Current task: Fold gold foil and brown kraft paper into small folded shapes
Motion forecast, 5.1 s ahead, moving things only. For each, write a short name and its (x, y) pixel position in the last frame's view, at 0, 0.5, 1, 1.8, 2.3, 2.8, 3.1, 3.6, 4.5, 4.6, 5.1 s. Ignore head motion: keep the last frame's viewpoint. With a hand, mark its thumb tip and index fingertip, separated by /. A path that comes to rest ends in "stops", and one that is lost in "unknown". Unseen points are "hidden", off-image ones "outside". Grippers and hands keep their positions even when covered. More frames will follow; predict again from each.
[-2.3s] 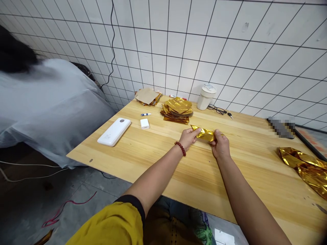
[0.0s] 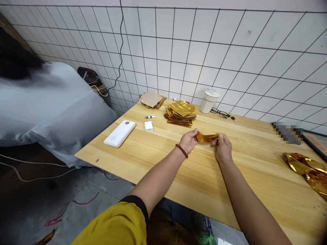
folded gold foil paper: (207, 137) (206, 132) (201, 132) (208, 134) (209, 136) (215, 139) (213, 139) (208, 135) (209, 136) stops
left hand: (199, 128)/(200, 133) (196, 125)/(196, 126) (194, 130)/(192, 126) (205, 137)/(202, 131) (202, 137)/(201, 134) (205, 140)/(208, 137) (206, 140)/(207, 135) (206, 133)/(201, 129) (202, 133)/(203, 130) (206, 135)/(207, 132) (205, 134)/(208, 131)

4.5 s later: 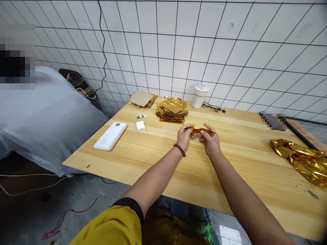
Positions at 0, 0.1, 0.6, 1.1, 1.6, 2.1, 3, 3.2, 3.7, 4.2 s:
folded gold foil paper: (200, 130) (204, 131) (202, 131) (201, 131) (202, 131) (202, 130) (193, 128) (190, 127) (198, 128) (209, 129)
left hand: (193, 128)/(194, 125) (197, 130)/(198, 127) (196, 128)/(199, 126) (197, 126)/(196, 126) (196, 126)/(198, 127) (195, 126)/(194, 123) (200, 131)/(191, 122) (196, 129)/(191, 126) (193, 130)/(189, 124) (203, 134)/(205, 129)
right hand: (201, 131)/(204, 125) (201, 132)/(207, 124) (208, 130)/(207, 126) (209, 127)/(205, 128) (211, 127)/(208, 124) (212, 127)/(205, 126) (202, 130)/(201, 125) (198, 133)/(198, 127) (200, 132)/(206, 123) (205, 131)/(209, 132)

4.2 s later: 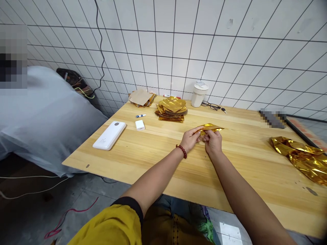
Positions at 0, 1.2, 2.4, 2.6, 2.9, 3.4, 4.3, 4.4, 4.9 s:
folded gold foil paper: (208, 128) (206, 130) (203, 129) (200, 128) (198, 128) (190, 129) (195, 127) (200, 127) (203, 129)
left hand: (203, 132)/(205, 127) (201, 132)/(202, 126) (194, 124)/(195, 123) (198, 126)/(194, 123) (195, 126)/(191, 123) (195, 129)/(189, 120) (197, 129)/(199, 124) (200, 131)/(203, 124) (194, 130)/(196, 126)
right hand: (204, 129)/(209, 130) (211, 129)/(211, 126) (215, 125)/(209, 130) (206, 126)/(205, 127) (207, 128)/(205, 125) (199, 133)/(197, 129) (197, 131)/(201, 123) (197, 132)/(201, 123) (210, 128)/(211, 128)

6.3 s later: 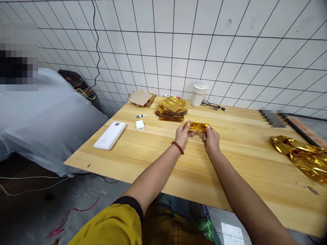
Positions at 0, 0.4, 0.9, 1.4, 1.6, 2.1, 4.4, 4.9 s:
left hand: (192, 122)/(191, 121) (195, 126)/(193, 124) (195, 127)/(191, 121) (194, 124)/(192, 125) (195, 124)/(196, 122) (201, 129)/(199, 123) (201, 131)/(197, 121) (194, 124)/(193, 118)
right hand: (208, 125)/(203, 131) (204, 127)/(204, 124) (206, 127)/(206, 127) unknown

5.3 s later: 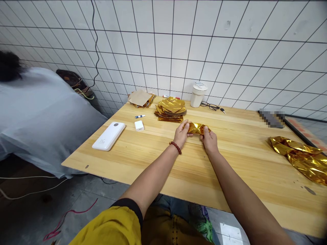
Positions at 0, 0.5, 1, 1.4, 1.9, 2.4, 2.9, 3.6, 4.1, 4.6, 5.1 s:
left hand: (190, 123)/(190, 119) (189, 121)/(190, 127) (190, 122)/(195, 125) (196, 126)/(192, 119) (191, 124)/(193, 123) (195, 126)/(196, 122) (195, 125)/(196, 122) (193, 123)/(195, 122) stops

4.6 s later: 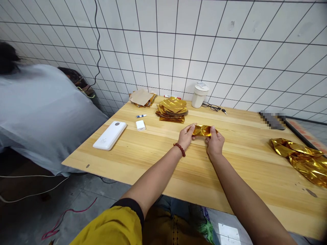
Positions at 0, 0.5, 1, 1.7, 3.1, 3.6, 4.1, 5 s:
folded gold foil paper: (202, 131) (201, 130) (201, 129) (201, 129) (201, 129) (199, 129) (198, 129) (197, 126)
left hand: (196, 124)/(197, 123) (194, 124)/(196, 123) (195, 125)/(193, 120) (197, 128)/(196, 125) (197, 131)/(194, 120) (193, 125)/(192, 122) (190, 122)/(192, 122) (196, 129)/(192, 124)
right hand: (212, 126)/(208, 131) (210, 126)/(205, 127) (211, 126)/(206, 128) (210, 125)/(209, 125) (211, 125)/(208, 133) (210, 126)/(203, 133) (208, 127)/(202, 135) (203, 129)/(202, 126)

